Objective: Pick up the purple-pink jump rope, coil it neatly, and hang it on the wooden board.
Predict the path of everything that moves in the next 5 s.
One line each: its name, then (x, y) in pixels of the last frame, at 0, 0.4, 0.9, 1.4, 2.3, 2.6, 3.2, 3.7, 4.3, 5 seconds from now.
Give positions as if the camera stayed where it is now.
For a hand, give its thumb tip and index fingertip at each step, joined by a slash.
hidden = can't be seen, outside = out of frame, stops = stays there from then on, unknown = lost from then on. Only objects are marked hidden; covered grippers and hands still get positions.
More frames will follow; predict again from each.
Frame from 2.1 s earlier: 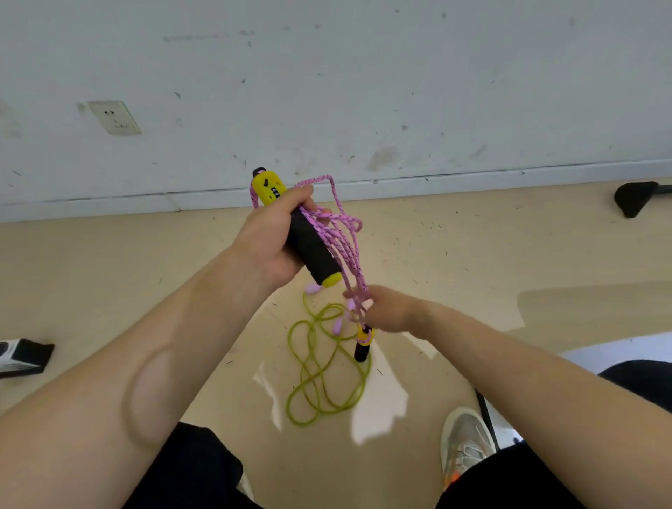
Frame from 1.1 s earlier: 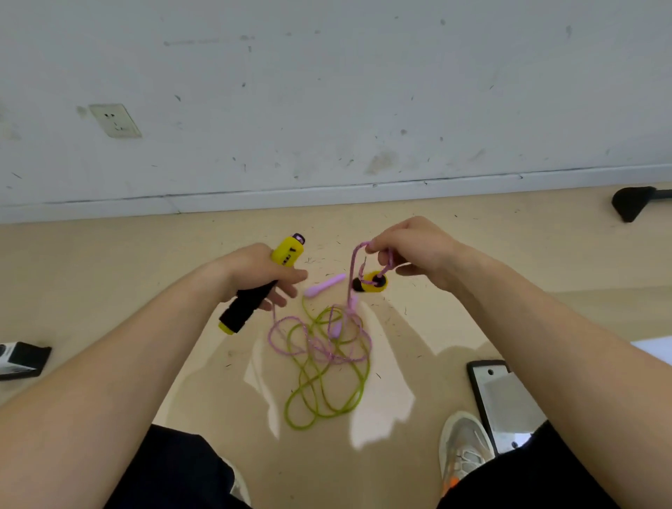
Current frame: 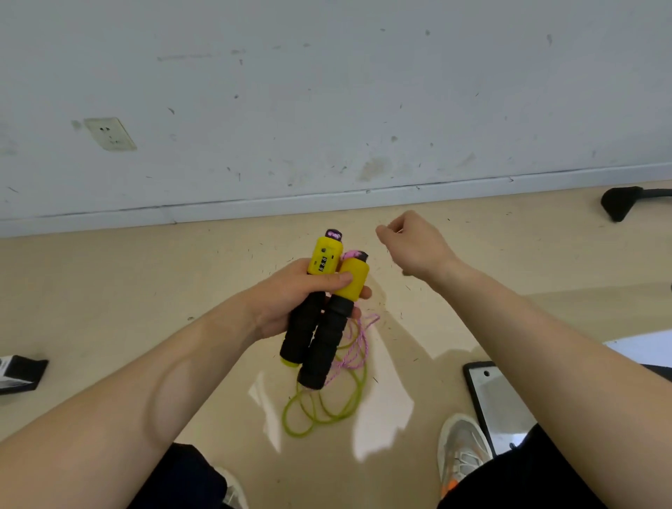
purple-pink jump rope with yellow and black handles: (326, 310) (320, 304) (323, 304) (306, 311) (352, 322) (340, 324) (333, 335) (309, 297) (319, 278) (309, 252)
left hand: (353, 276)/(364, 277) (340, 265)/(349, 261) (353, 285)/(368, 282) (294, 326)/(314, 323) (320, 315)/(334, 277) (344, 285)/(356, 282) (343, 279)/(356, 295) (294, 233)/(314, 229) (293, 239)/(295, 209) (276, 230)/(269, 222)
right hand: (381, 226)/(391, 244) (331, 245)/(335, 254) (357, 211)/(329, 235) (370, 245)/(376, 262) (327, 264)/(332, 290) (331, 234)/(358, 270) (359, 224)/(363, 236) (325, 259)/(327, 267) (308, 270)/(300, 284) (323, 285)/(316, 308)

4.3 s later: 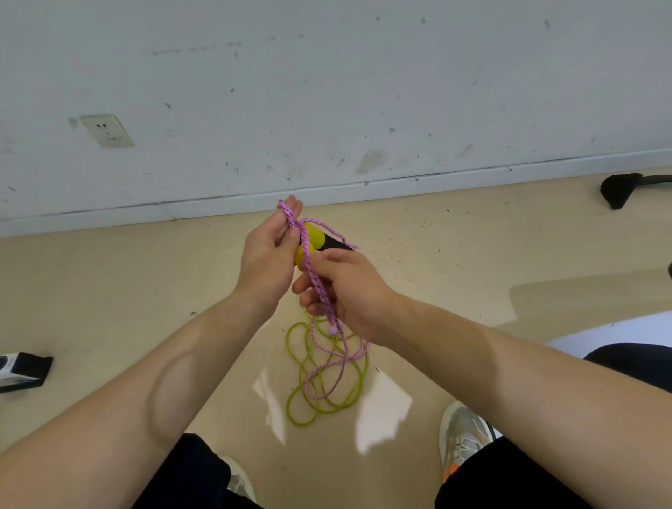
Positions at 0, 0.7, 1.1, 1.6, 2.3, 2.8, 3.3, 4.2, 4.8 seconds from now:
purple-pink jump rope with yellow and black handles: (318, 268) (308, 243) (310, 287) (301, 295) (322, 261) (314, 243) (312, 286) (325, 245) (313, 227)
left hand: (292, 229)/(293, 200) (275, 221)/(268, 214) (285, 255)/(296, 224) (299, 272)/(306, 242) (284, 248)/(279, 236) (291, 237)/(287, 232) (304, 265)/(307, 228) (316, 228)/(274, 206) (291, 227)/(288, 222)
right hand: (307, 260)/(300, 273) (323, 274)/(316, 297) (348, 258)/(336, 272) (322, 264)/(324, 280) (313, 266)/(299, 275) (310, 281)/(300, 297) (336, 255)/(340, 277) (325, 263)/(306, 278) (315, 282)/(304, 294)

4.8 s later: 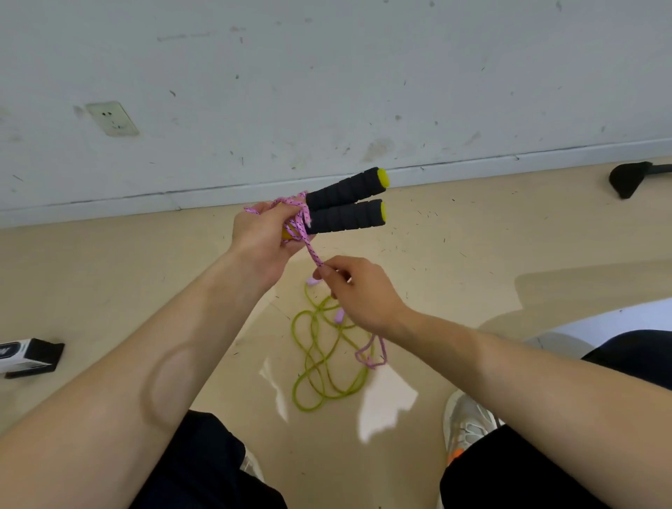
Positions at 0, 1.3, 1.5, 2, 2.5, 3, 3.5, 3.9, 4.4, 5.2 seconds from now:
purple-pink jump rope with yellow and black handles: (321, 212) (319, 221) (328, 218) (329, 217) (334, 224) (330, 247) (324, 214) (322, 209) (315, 216) (301, 202)
left hand: (300, 212)/(296, 207) (319, 215)/(289, 167) (320, 203)/(272, 172) (330, 207)/(269, 194) (327, 211)/(318, 211) (329, 241)/(308, 176) (322, 206)/(265, 176) (328, 197)/(258, 179) (316, 198)/(268, 193) (291, 184)/(235, 166)
right hand: (323, 266)/(313, 279) (341, 236)/(329, 243) (343, 241)/(347, 254) (334, 239)/(327, 257) (342, 255)/(352, 266) (355, 236)/(365, 251) (330, 226)/(325, 244) (333, 242)/(315, 260) (340, 252)/(340, 271) (370, 217)/(359, 226)

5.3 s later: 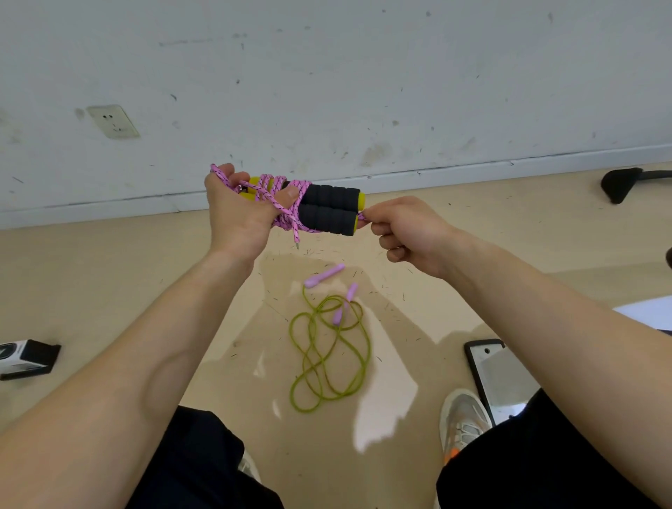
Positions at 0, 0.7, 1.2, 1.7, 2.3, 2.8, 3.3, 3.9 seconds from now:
purple-pink jump rope with yellow and black handles: (302, 204) (296, 204) (306, 204) (306, 203) (336, 219) (339, 234) (352, 233) (342, 242)
left hand: (294, 183)/(236, 167) (277, 208)/(268, 204) (298, 188)/(237, 165) (318, 205)/(263, 161) (340, 223)/(307, 177) (351, 229)/(310, 178) (318, 208)/(340, 195) (321, 209)/(345, 217)
right hand: (368, 218)/(359, 226) (357, 233)/(363, 249) (370, 220)/(362, 222) (363, 228)/(371, 240) (366, 230)/(371, 243) (354, 221)/(341, 222) (361, 202)/(351, 216) (352, 206)/(352, 216)

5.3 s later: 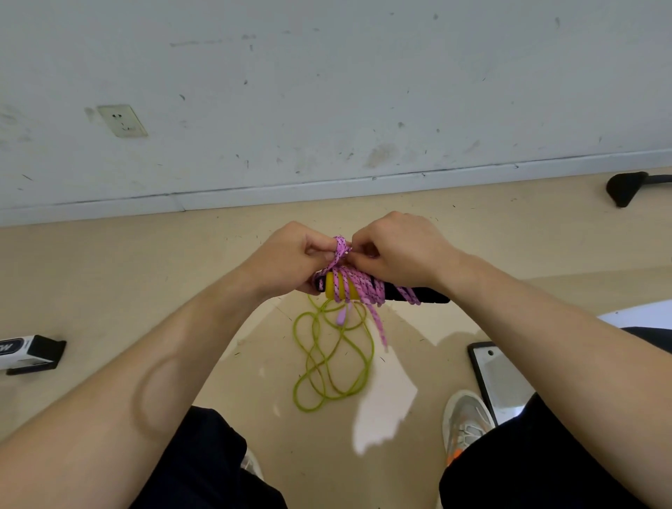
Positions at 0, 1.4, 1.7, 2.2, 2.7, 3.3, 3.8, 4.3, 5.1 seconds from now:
purple-pink jump rope with yellow and black handles: (359, 281) (372, 289) (372, 287) (365, 283) (368, 277) (361, 261) (365, 273) (355, 265) (339, 279)
left hand: (329, 254)/(345, 265) (340, 256)/(353, 267) (338, 261)/(350, 263) (339, 251)/(348, 251) (352, 240)/(356, 236) (340, 227)/(345, 228) (346, 238)/(348, 239) (337, 228)/(338, 229) (327, 220)/(327, 224)
right hand: (346, 249)/(369, 255) (351, 256)/(379, 267) (347, 254)/(367, 268) (350, 241)/(367, 258) (356, 229)/(369, 254) (356, 227)/(375, 244) (356, 235)/(382, 249) (363, 242)/(378, 265) (339, 244)/(332, 250)

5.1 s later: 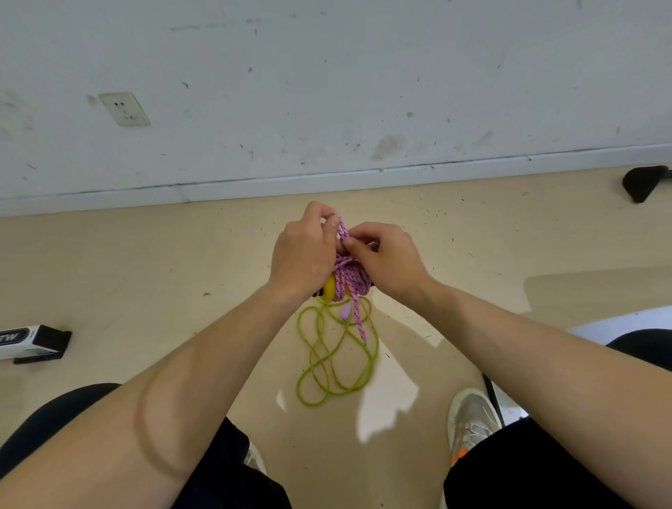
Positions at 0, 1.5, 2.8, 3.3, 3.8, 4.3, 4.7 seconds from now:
purple-pink jump rope with yellow and black handles: (345, 275) (342, 218) hidden hidden hidden hidden hidden
left hand: (334, 214)/(333, 218) (321, 176)/(319, 184) unknown
right hand: (346, 239)/(338, 244) (353, 172)/(349, 174) unknown

